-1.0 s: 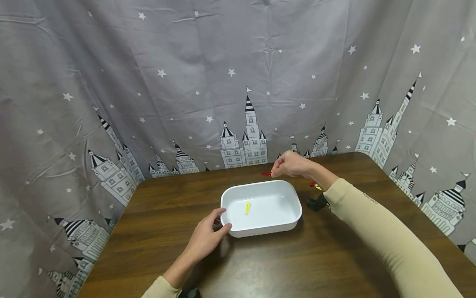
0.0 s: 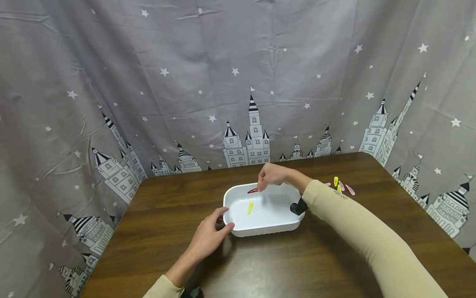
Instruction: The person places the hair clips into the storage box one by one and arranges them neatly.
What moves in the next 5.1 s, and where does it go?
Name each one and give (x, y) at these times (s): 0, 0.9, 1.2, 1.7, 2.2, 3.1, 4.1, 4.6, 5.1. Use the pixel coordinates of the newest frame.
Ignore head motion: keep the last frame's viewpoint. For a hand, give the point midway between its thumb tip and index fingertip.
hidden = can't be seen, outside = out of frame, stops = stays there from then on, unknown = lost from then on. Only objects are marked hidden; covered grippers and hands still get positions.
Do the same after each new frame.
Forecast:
red hair clip: (253, 190) (257, 206) stops
right hand: (250, 189) (249, 186) (254, 183) (266, 179) (283, 176) (312, 177) (333, 184) (338, 191) (337, 194)

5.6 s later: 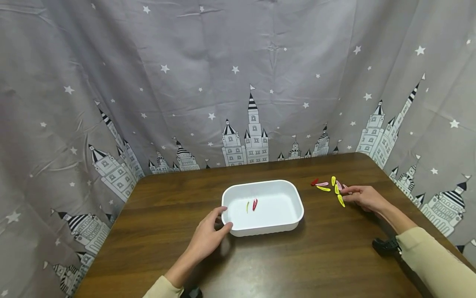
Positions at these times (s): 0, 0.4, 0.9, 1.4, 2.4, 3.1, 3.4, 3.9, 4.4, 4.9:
yellow hair clip: (341, 200) (341, 200) (341, 200) (342, 200) (345, 201) (341, 197) (339, 193) (333, 182) (322, 174) (311, 166)
right hand: (332, 194) (330, 196) (330, 197) (331, 197) (334, 198) (332, 192) (330, 188) (323, 177) (312, 169) (300, 163)

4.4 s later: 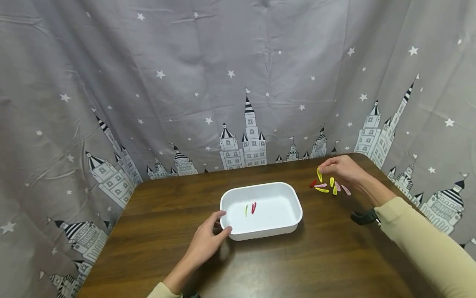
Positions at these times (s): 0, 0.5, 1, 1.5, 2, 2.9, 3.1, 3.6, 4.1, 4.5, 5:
yellow hair clip: (320, 175) (308, 168) (296, 165) (284, 166) (269, 173) (252, 190) (253, 195) (256, 207) stops
right hand: (310, 170) (298, 164) (285, 161) (273, 162) (259, 169) (241, 188) (240, 192) (241, 196) (247, 190) (259, 183) (280, 175)

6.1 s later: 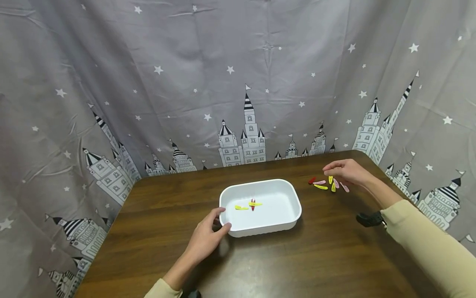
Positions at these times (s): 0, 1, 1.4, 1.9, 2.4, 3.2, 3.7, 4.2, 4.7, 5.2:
right hand: (314, 172) (334, 179) (335, 181) (336, 185) (335, 186) stops

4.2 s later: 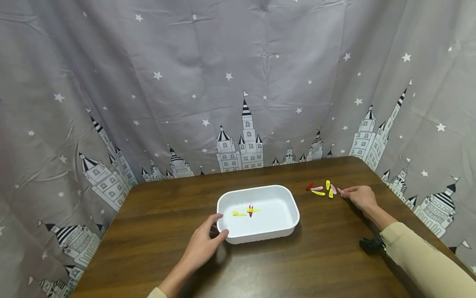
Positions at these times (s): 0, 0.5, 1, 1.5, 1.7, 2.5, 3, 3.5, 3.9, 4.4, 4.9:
pink hair clip: (341, 191) (340, 190) (339, 191) (338, 191) (339, 191) (336, 185) (321, 173) (310, 168) (300, 164) (284, 163) (270, 166)
right hand: (333, 195) (333, 195) (333, 194) (332, 194) (332, 193) (329, 186) (314, 175) (303, 169) (294, 165) (280, 163) (264, 166)

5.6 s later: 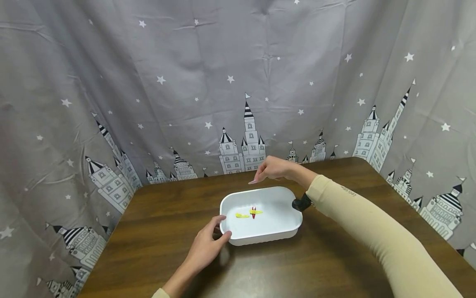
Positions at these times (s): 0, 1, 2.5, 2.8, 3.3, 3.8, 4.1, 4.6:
pink hair clip: (253, 182) (239, 196) (245, 208) stops
right hand: (247, 181) (232, 196) (230, 196) (231, 195) (243, 183) (259, 170) (268, 167) (285, 165)

